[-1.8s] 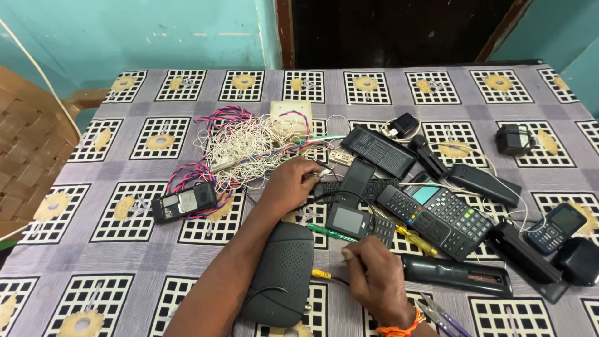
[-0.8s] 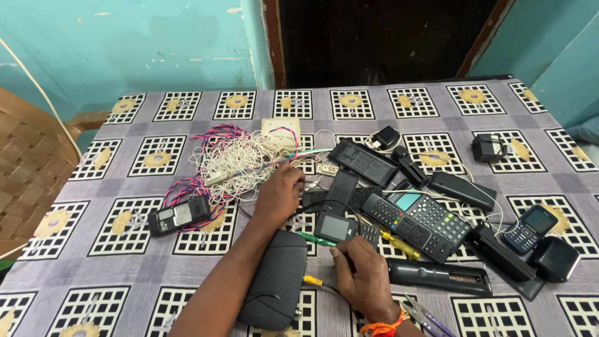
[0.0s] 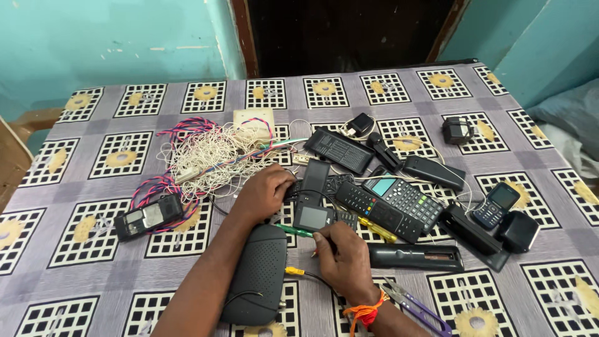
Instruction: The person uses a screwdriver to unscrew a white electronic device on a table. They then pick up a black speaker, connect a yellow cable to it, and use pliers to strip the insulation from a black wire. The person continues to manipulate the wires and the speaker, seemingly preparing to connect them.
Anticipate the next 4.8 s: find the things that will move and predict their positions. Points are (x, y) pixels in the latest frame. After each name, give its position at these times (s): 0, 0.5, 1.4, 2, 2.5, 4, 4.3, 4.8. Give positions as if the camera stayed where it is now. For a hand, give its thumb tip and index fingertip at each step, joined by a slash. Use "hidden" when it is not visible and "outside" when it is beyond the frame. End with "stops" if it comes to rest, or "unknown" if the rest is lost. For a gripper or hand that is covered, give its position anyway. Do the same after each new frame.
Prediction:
red RCA plug with black cable: (315, 253) (316, 251) (317, 253) (306, 252) (302, 251) (296, 258) stops
left hand: (291, 184)/(291, 181) (281, 178)/(286, 173) (243, 245)/(246, 231) (249, 244)/(249, 224) stops
right hand: (319, 235)/(323, 240) (320, 233)/(323, 236) (332, 256)/(321, 248) (311, 261)/(309, 250) (310, 256)/(305, 245) (304, 264)/(302, 257) stops

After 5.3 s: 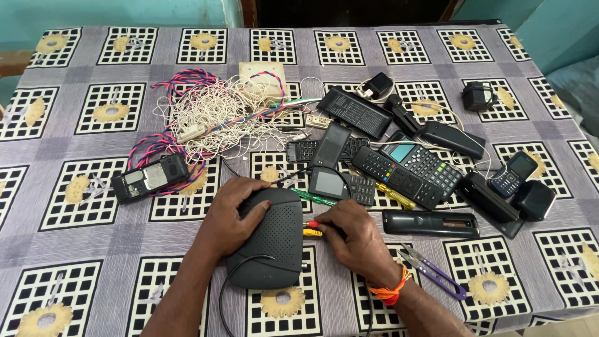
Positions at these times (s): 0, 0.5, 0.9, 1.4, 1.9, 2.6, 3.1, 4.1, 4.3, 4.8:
left hand: (266, 205)/(266, 187) (267, 203)/(267, 185) (267, 203)/(266, 185) (267, 204)/(267, 185) (268, 204)/(268, 182) (266, 201)/(266, 189) (265, 197)/(264, 192) (255, 158)/(255, 157) (255, 159)/(255, 158) (259, 162)/(257, 160)
right hand: (323, 228)/(319, 223) (325, 227)/(320, 221) (325, 228)/(320, 221) (329, 227)/(332, 223) (332, 224)/(340, 227) (327, 227)/(330, 224) (326, 225)/(326, 222) (374, 173)/(374, 168) (385, 133)/(382, 129) (347, 148)/(344, 136)

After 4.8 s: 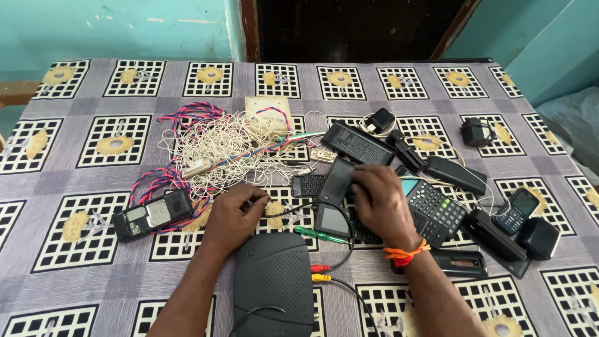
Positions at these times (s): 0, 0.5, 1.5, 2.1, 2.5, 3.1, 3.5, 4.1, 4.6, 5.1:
white RCA plug: (303, 171) (314, 181) (340, 206) (324, 254) (324, 240) (319, 244) (315, 248) (310, 249) (323, 253) (300, 223)
purple-handled snips: (449, 317) (449, 317) (449, 317) (449, 317) (449, 317) (449, 317) (449, 317) (449, 317) (438, 322) (397, 283)
left hand: (265, 200)/(264, 197) (267, 200)/(266, 197) (266, 199)/(265, 197) (265, 199)/(265, 197) (291, 232)/(287, 219) (316, 255)/(312, 243) (315, 256)/(309, 245) (314, 256)/(309, 246) (323, 261)/(317, 251) (299, 229)/(303, 220)
right hand: (355, 187)/(353, 175) (315, 175)/(304, 172) (342, 206)/(336, 193) (337, 253)/(334, 247) (336, 245)/(331, 232) (338, 243)/(326, 230) (357, 221)/(345, 209) (462, 314)/(454, 286) (436, 331)/(442, 301) (403, 283)/(391, 274)

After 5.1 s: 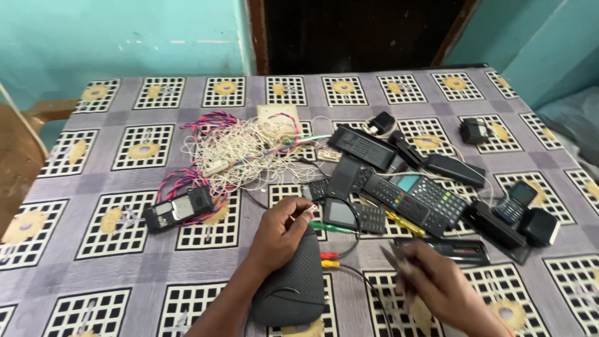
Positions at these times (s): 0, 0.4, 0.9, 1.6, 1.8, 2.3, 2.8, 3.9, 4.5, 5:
white RCA plug: (309, 211) (298, 202) (300, 209) (304, 213) stops
purple-handled snips: (399, 263) (320, 192) (315, 217) stops
left hand: (308, 216)/(312, 208) (296, 207)/(304, 201) (302, 212)/(307, 205) (305, 217)/(306, 212) (305, 218)/(306, 212) (306, 220)/(309, 213) (305, 222)/(310, 216) (299, 223)/(312, 219) (304, 218)/(308, 214) (304, 218)/(306, 214)
right hand: (405, 265)/(395, 258) (328, 200)/(323, 195) (320, 225)/(317, 215) (315, 230)/(318, 227) (315, 230)/(318, 228) (317, 226)/(322, 228) (317, 229)/(327, 229) (317, 227)/(330, 228) (318, 223)/(320, 214) (317, 228)/(317, 221)

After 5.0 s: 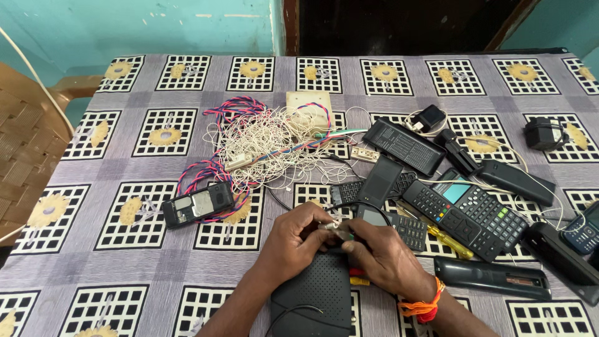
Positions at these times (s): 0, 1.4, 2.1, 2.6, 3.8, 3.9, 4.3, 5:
left hand: (329, 230)/(331, 225) (325, 228)/(328, 225) (326, 230)/(331, 227) (325, 228)/(333, 227) (315, 233)/(338, 231) (315, 234)/(338, 231) (315, 234)/(337, 231) (325, 230)/(334, 225)
right hand: (344, 244)/(344, 235) (346, 243)/(354, 242) (347, 243)/(357, 244) (348, 242)/(354, 241) (347, 245)/(354, 245) (346, 246)/(354, 243) (348, 241)/(354, 247) (348, 244)/(353, 236)

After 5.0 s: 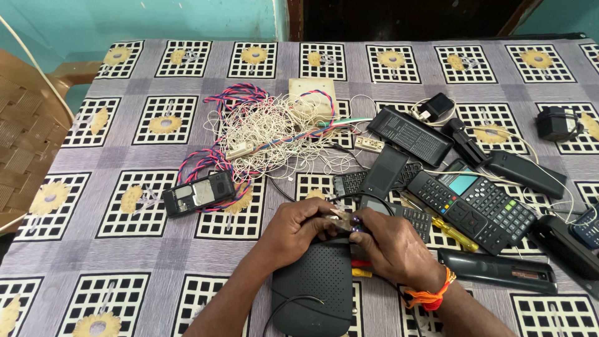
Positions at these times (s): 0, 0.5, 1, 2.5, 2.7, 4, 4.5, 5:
purple-handled snips: (348, 223) (347, 222) (347, 222) (348, 219) (348, 220) (361, 206) (353, 219) (350, 221)
right hand: (352, 235)/(357, 228) (349, 236)/(355, 227) (351, 230)/(358, 229) (349, 230)/(357, 227) (351, 230)/(357, 228) (364, 217)/(361, 216) (357, 233)/(365, 225) (353, 230)/(357, 226)

